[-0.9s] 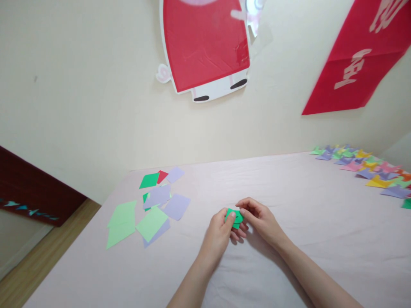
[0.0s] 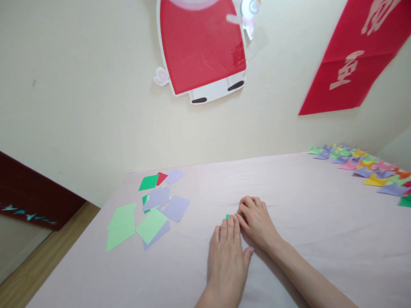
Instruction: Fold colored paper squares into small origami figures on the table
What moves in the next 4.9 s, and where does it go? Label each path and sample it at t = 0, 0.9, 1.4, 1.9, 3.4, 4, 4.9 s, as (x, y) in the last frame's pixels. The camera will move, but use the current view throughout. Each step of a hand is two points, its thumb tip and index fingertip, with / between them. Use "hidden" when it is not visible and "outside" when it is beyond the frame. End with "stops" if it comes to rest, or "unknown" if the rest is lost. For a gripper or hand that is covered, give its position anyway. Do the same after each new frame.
green origami paper crane: (230, 217) (233, 224) (234, 222) (242, 223) (241, 233) (244, 236) (239, 235)
left hand: (246, 244)/(238, 220) (237, 252)/(225, 227) (228, 227)/(227, 213) (233, 222)/(236, 216) (235, 241)/(241, 239) (235, 230)/(240, 235) (235, 226)/(241, 228)
right hand: (238, 213)/(239, 218) (245, 212)/(237, 200) (248, 211)/(239, 201) (243, 213)/(237, 205) (253, 233)/(246, 240) (248, 228)/(246, 235) (244, 225)/(242, 227)

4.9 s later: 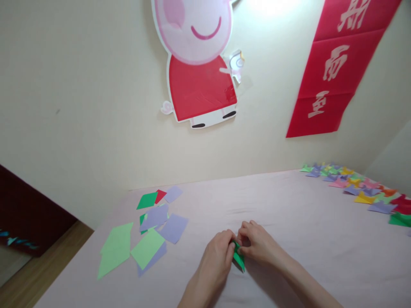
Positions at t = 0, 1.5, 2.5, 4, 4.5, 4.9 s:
green origami paper crane: (238, 257) (238, 240) (231, 240) stops
left hand: (234, 247)/(240, 249) (242, 242)/(245, 242) (233, 233)/(234, 246) (233, 243)/(232, 242) (227, 237)/(230, 237) (226, 235)/(228, 239)
right hand: (243, 246)/(241, 248) (235, 235)/(234, 243) (238, 228)/(235, 229) (234, 236)/(232, 238) (232, 233)/(234, 239) (232, 231)/(235, 239)

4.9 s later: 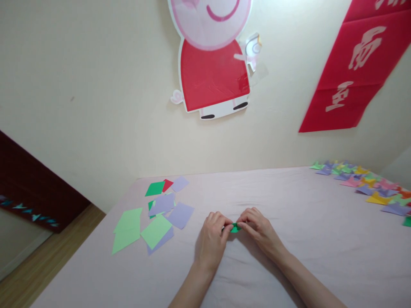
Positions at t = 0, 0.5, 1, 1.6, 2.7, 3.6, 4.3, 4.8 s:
green origami paper crane: (234, 228) (235, 231) (232, 218) (233, 222) (231, 226) (228, 225) (234, 228) (233, 227)
left hand: (231, 225)/(233, 228) (232, 228)/(231, 231) (224, 219)/(226, 223) (234, 224)/(234, 229) (234, 227)/(232, 231) (233, 224)/(230, 229) (230, 224)/(229, 225) (229, 221)/(229, 225)

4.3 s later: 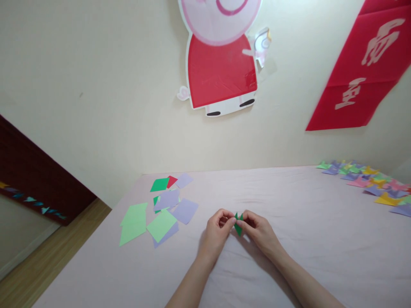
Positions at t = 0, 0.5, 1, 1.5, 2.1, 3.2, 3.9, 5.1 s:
green origami paper crane: (238, 224) (237, 223) (239, 222) (241, 221) (240, 224) (247, 219) (244, 217) (243, 218)
left hand: (235, 220)/(234, 221) (234, 217)/(233, 221) (234, 217)/(235, 221) (235, 220)/(236, 227) (241, 221)/(240, 225) (244, 225)/(245, 234) (241, 225)/(243, 232) (235, 215)/(236, 220)
right hand: (236, 220)/(242, 228) (237, 220)/(241, 226) (237, 218)/(241, 225) (238, 216)/(241, 223) (240, 216)/(244, 224) (248, 209)/(247, 213) (245, 211)/(247, 217) (242, 218)/(237, 219)

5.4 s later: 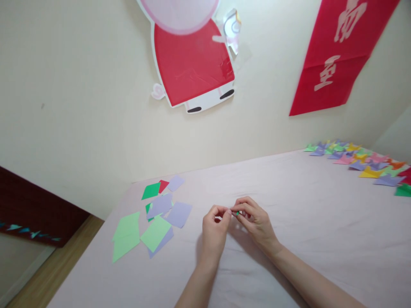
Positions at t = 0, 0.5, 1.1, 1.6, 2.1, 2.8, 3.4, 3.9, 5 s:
green origami paper crane: (237, 213) (236, 213) (238, 210) (236, 211) (236, 212) (233, 211) (229, 211) (234, 214) (230, 208)
right hand: (237, 213)/(231, 213) (235, 212)/(231, 213) (233, 210)/(233, 214) (234, 210)/(234, 213) (234, 210)/(234, 214) (235, 206)/(235, 199) (234, 212)/(230, 213) (233, 210)/(239, 213) (232, 211)/(235, 214)

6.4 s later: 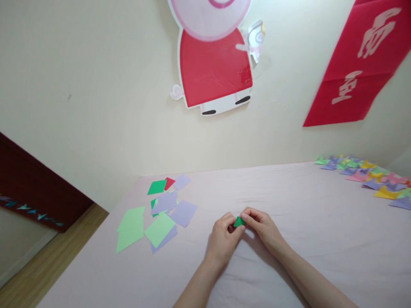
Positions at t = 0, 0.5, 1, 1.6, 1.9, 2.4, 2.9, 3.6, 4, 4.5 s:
green origami paper crane: (239, 222) (244, 219) (243, 219) (239, 222) (249, 214) (341, 169) (335, 170) (342, 172) (348, 173) (348, 173)
left hand: (244, 226)/(238, 235) (245, 226)/(242, 233) (242, 225)/(238, 233) (239, 227)/(245, 225) (238, 227)/(246, 224) (240, 224)/(246, 225) (241, 222)/(246, 226) (239, 225)/(246, 226) (233, 227)/(243, 226) (199, 223)/(204, 210)
right hand: (241, 214)/(244, 224) (244, 211)/(244, 217) (247, 211)/(247, 216) (242, 220)/(240, 223) (255, 213)/(254, 217) (347, 169)/(350, 171) (339, 170)/(347, 172) (315, 174)/(316, 168) (245, 229)/(236, 223) (246, 231)/(238, 224)

